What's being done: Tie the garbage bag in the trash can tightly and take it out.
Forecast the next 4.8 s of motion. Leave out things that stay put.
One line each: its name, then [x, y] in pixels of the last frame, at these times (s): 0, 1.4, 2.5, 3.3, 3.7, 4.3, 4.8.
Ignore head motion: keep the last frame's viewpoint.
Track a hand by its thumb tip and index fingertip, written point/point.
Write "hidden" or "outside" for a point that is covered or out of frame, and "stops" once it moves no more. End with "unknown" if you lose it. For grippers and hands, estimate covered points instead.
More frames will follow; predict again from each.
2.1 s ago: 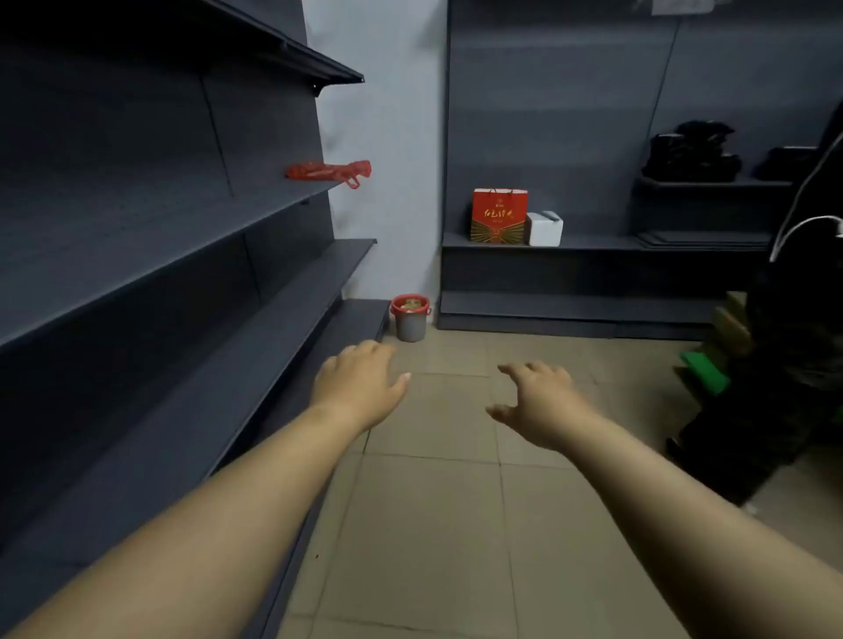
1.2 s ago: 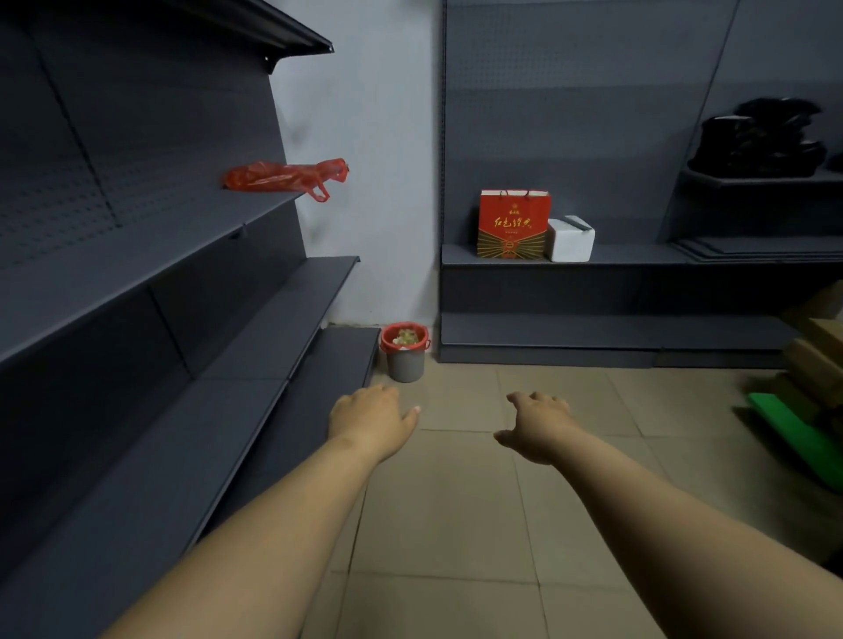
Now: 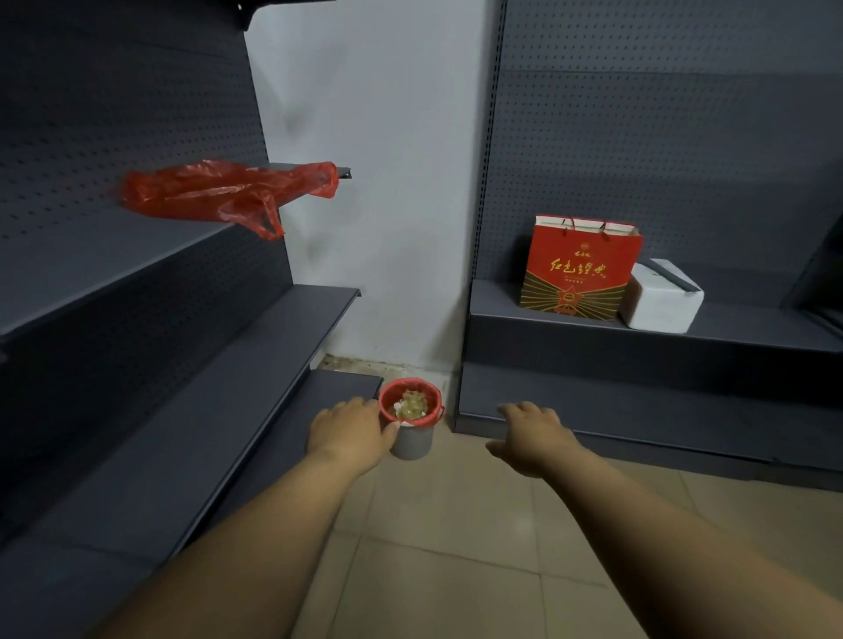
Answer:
filled red garbage bag: [411, 403] [411, 403] [411, 409] [412, 386] stops
left hand: [398, 418]/[377, 406] [398, 318]/[386, 323] [377, 404]/[383, 416] [390, 372]/[393, 377] [397, 373]/[397, 376] [400, 361]/[416, 369] [394, 362]/[412, 368]
right hand: [484, 440]/[500, 403] [444, 317]/[443, 319] [439, 407]/[436, 409] [423, 357]/[426, 360] [416, 358]/[418, 360] [401, 361]/[405, 359] [403, 373]/[407, 372]

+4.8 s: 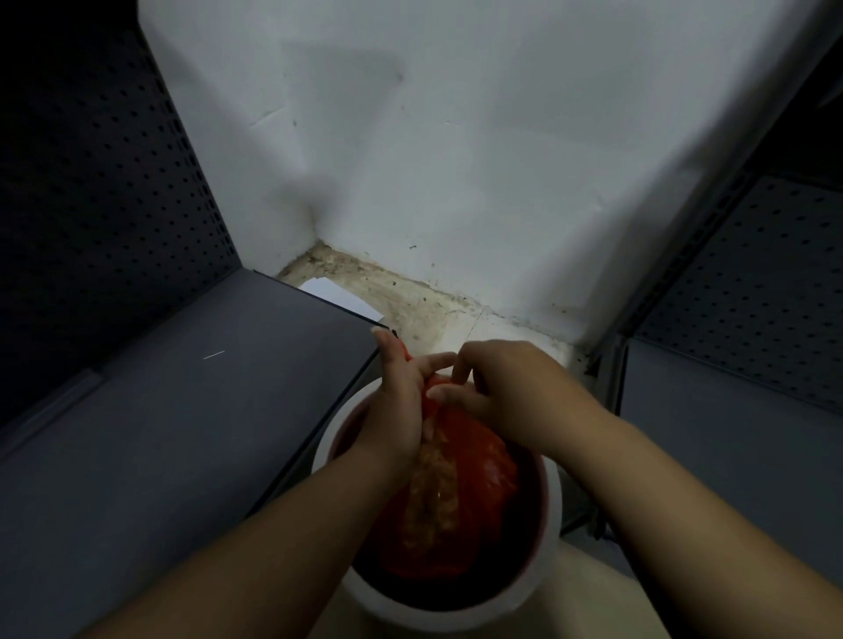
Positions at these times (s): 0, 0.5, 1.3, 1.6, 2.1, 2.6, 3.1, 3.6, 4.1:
filled red garbage bag: [444, 482] [435, 487] [429, 490] [436, 494] [438, 498] [443, 481] [445, 476] [455, 480] [455, 480]
left hand: [386, 333]/[472, 360] [424, 385]/[451, 383] [434, 402]/[440, 435] [382, 434]/[369, 445] [401, 394]/[413, 393] [350, 372]/[362, 402] [359, 358]/[367, 387] [452, 395]/[467, 410] [475, 401]/[468, 425]
right hand: [422, 387]/[444, 376] [412, 423]/[410, 395] [427, 436]/[426, 419] [491, 460]/[496, 466] [497, 386]/[474, 396] [515, 371]/[516, 397] [532, 362]/[530, 391] [486, 333]/[485, 365] [466, 383]/[476, 392]

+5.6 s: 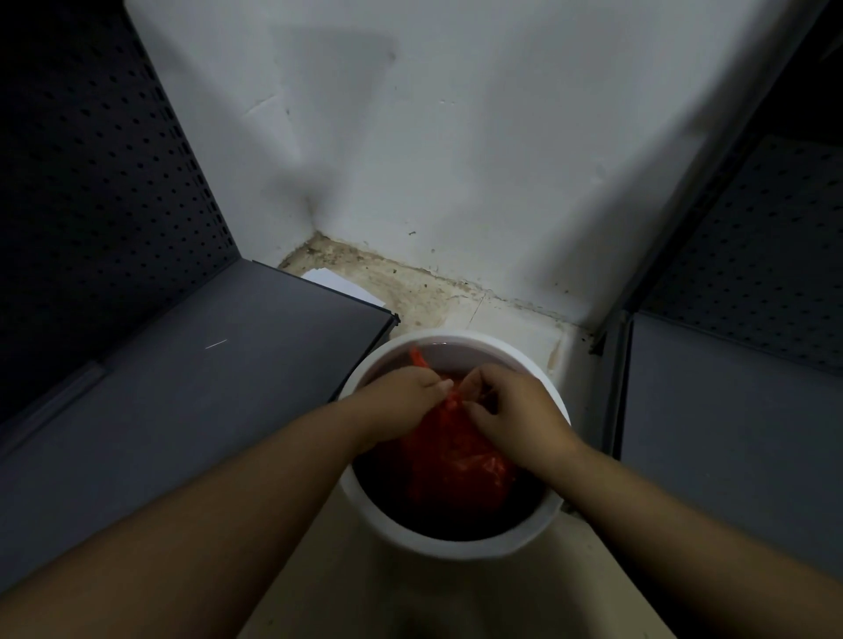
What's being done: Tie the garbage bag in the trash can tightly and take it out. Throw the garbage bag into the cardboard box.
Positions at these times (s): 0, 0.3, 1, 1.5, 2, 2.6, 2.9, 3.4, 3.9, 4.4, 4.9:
filled red garbage bag: [452, 456] [452, 459] [445, 454] [440, 460] [436, 451] [446, 439] [458, 408] outside hidden hidden hidden
left hand: [452, 380]/[452, 411] [453, 380]/[446, 419] [432, 392]/[428, 394] [449, 381]/[443, 385] [389, 377]/[394, 331] [387, 386]/[390, 339] [394, 364]/[398, 324] outside unknown
right hand: [463, 400]/[460, 397] [443, 403]/[456, 399] [480, 439]/[475, 440] [431, 423]/[431, 409] [438, 411]/[441, 408] [448, 391]/[454, 393] [465, 344]/[460, 337] outside unknown

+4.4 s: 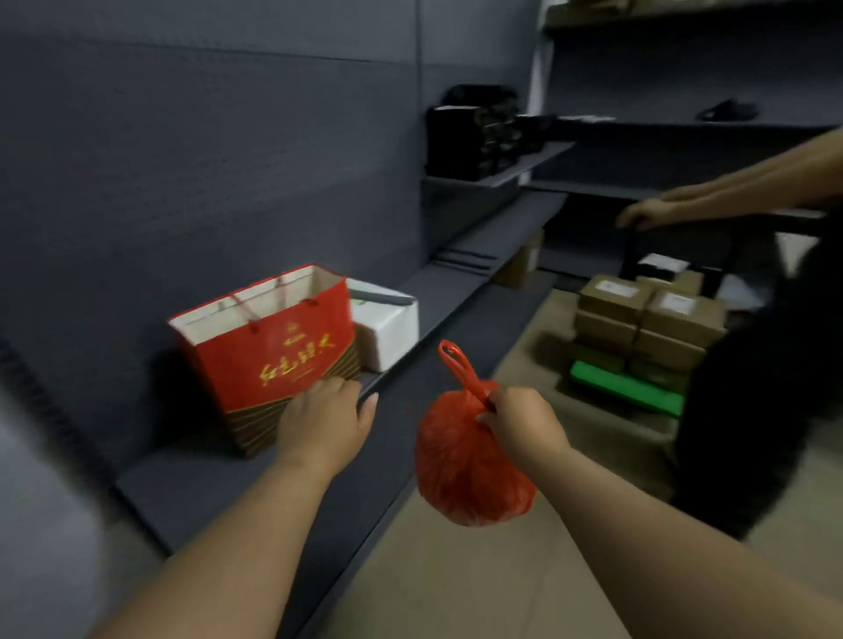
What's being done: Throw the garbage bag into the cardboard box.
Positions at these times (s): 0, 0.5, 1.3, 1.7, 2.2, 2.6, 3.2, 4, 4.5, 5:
filled red garbage bag: [473, 456] outside hidden hidden hidden hidden hidden hidden hidden hidden
left hand: [371, 391]/[356, 401] outside unknown
right hand: [477, 410]/[485, 407] outside unknown

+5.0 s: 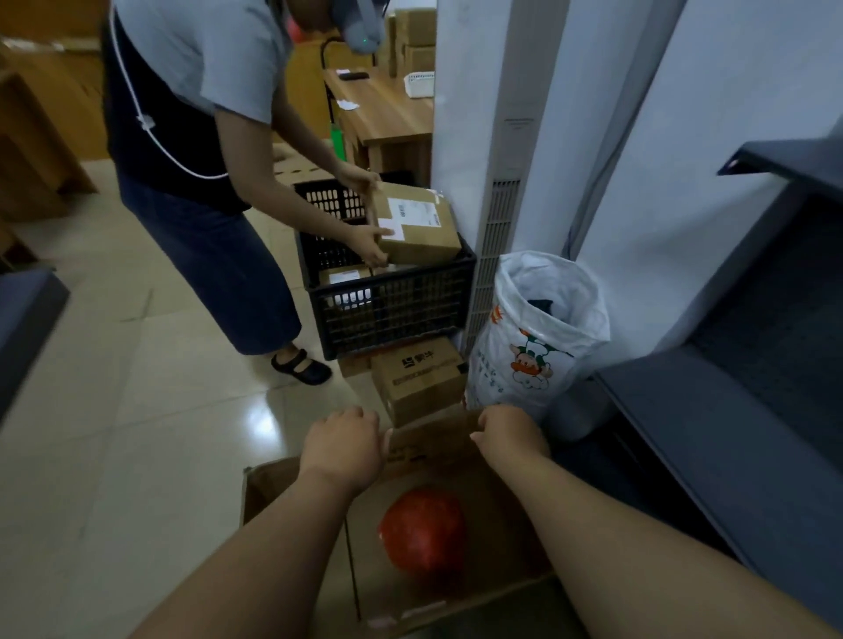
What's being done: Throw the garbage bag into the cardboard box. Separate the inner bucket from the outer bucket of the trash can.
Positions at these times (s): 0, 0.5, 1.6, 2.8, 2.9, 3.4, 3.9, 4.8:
left hand: [392, 423]/[375, 426] [485, 436]/[470, 424] unknown
right hand: [471, 429]/[480, 429] [564, 477]/[576, 474] unknown

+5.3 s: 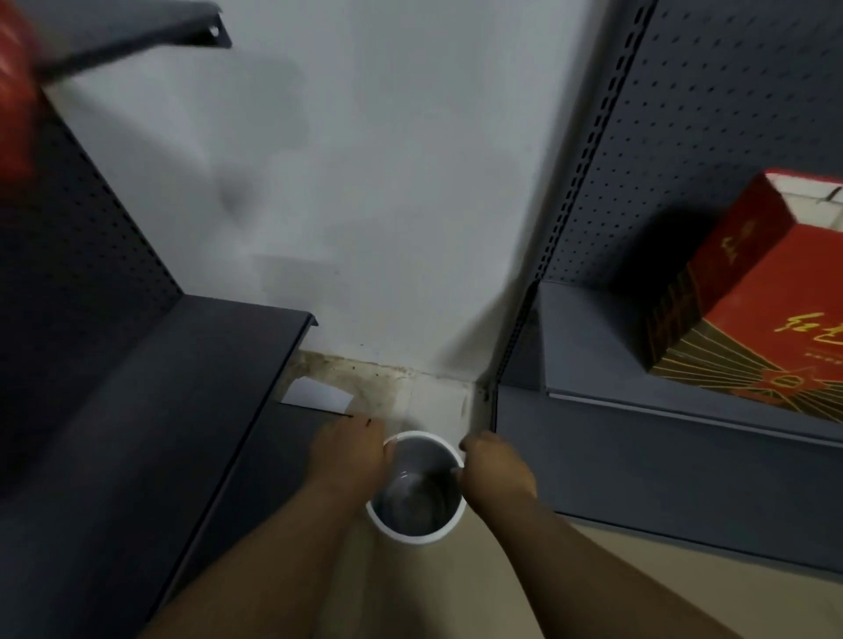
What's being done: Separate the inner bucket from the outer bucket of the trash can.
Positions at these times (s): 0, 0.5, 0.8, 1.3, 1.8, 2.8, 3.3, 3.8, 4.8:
white plastic trash can ring: [416, 486] [416, 486] [416, 486] [415, 491] [414, 487] [529, 536] [515, 584] [511, 574] [518, 562]
left hand: [391, 431]/[375, 436] [397, 470]/[387, 473] [377, 474]/[367, 467] [370, 477]/[366, 469] [367, 471]/[362, 462] [495, 478]/[486, 468] [497, 505]/[481, 499] [498, 493]/[489, 480] [474, 446]/[462, 437]
right hand: [459, 463]/[462, 443] [452, 482]/[455, 472] [456, 480]/[462, 472] [464, 478]/[465, 475] [466, 470]/[471, 467] [586, 539]/[591, 529] [564, 574]/[570, 566] [563, 569]/[562, 567] [544, 512]/[548, 492]

